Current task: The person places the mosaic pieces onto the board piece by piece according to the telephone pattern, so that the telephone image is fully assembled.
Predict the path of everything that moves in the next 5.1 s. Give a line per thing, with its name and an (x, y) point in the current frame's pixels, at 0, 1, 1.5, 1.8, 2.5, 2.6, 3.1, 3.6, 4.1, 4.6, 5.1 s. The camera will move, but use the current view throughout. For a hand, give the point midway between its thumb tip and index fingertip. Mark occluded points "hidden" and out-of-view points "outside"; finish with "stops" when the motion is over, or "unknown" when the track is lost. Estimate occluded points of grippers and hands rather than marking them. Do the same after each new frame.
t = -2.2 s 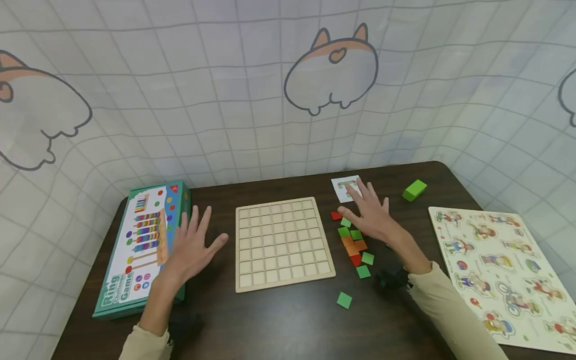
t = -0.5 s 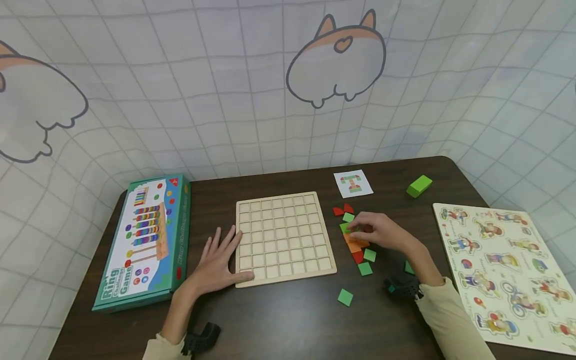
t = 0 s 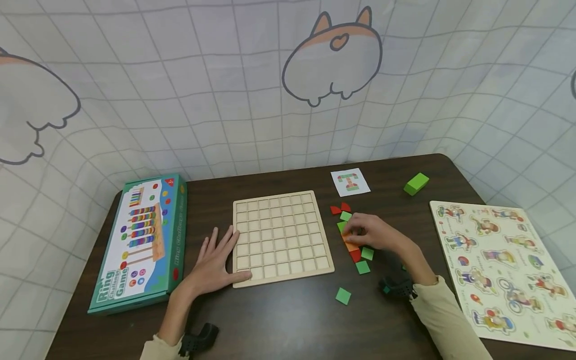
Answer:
orange square tile: (347, 239) (345, 237) (343, 237) (344, 236) (339, 227) (329, 225) (279, 231) stops
right hand: (342, 236) (341, 242) (343, 242) (344, 242) (335, 229) (327, 227) (278, 230) (277, 232) (276, 233) (319, 226) (352, 227)

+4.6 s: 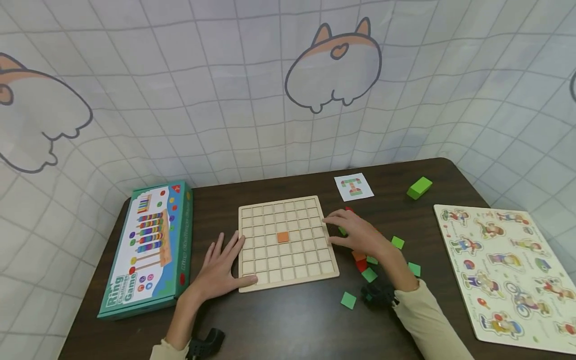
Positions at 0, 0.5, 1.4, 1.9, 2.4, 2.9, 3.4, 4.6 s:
orange square tile: (366, 246) (366, 246) (365, 246) (366, 246) (364, 242) (304, 240) (284, 247) (285, 247)
right hand: (323, 230) (356, 231) (362, 247) (361, 248) (361, 244) (304, 241) (284, 248) (351, 255)

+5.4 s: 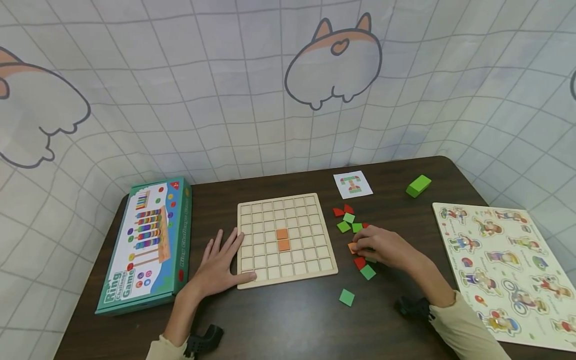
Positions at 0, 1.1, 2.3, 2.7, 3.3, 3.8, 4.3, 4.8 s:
orange square tile: (354, 247) (281, 223) stops
lime green square tile: (357, 227) (357, 227) (357, 227) (357, 227) (357, 227) (358, 225) (391, 197) (315, 194)
right hand: (352, 251) (278, 224) (343, 223) (352, 224) (354, 229) (360, 225) (388, 201) (316, 198)

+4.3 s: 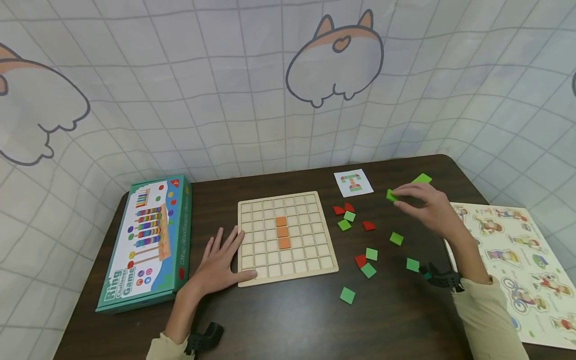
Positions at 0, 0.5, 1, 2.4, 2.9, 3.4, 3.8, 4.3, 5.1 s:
lime green square tile: (392, 195) (315, 192) (280, 212) stops
lime green square tile: (396, 238) (396, 238) (396, 238) (396, 238) (396, 239) (396, 238) (361, 222) (298, 210) (291, 211)
right hand: (389, 199) (317, 196) (280, 211) (380, 232) (393, 241) (391, 240) (357, 227) (297, 211) (289, 213)

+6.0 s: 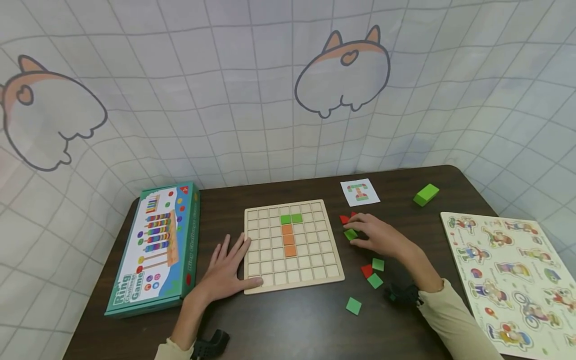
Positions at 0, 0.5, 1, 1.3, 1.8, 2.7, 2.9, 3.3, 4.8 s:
lime green square tile: (350, 234) (351, 236) (344, 229) (294, 217) (275, 222) stops
right hand: (345, 235) (350, 241) (340, 231) (296, 219) (273, 222) (320, 216) (346, 212) (354, 213) (342, 211)

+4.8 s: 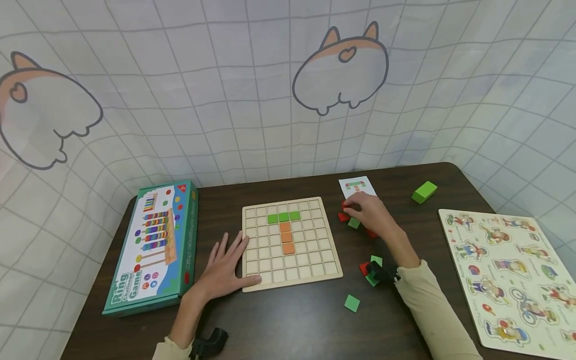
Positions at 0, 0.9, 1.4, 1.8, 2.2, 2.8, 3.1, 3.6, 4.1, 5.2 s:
red trapezoid tile: (346, 206) (305, 214) stops
red trapezoid tile: (343, 217) (343, 217) (343, 217) (343, 217) (344, 217) (345, 218) (344, 218) (341, 216) (337, 215) (264, 214)
right hand: (340, 209) (301, 215) (304, 217) (333, 220) (337, 223) (337, 222) (337, 221) (329, 215) (335, 215) (265, 213)

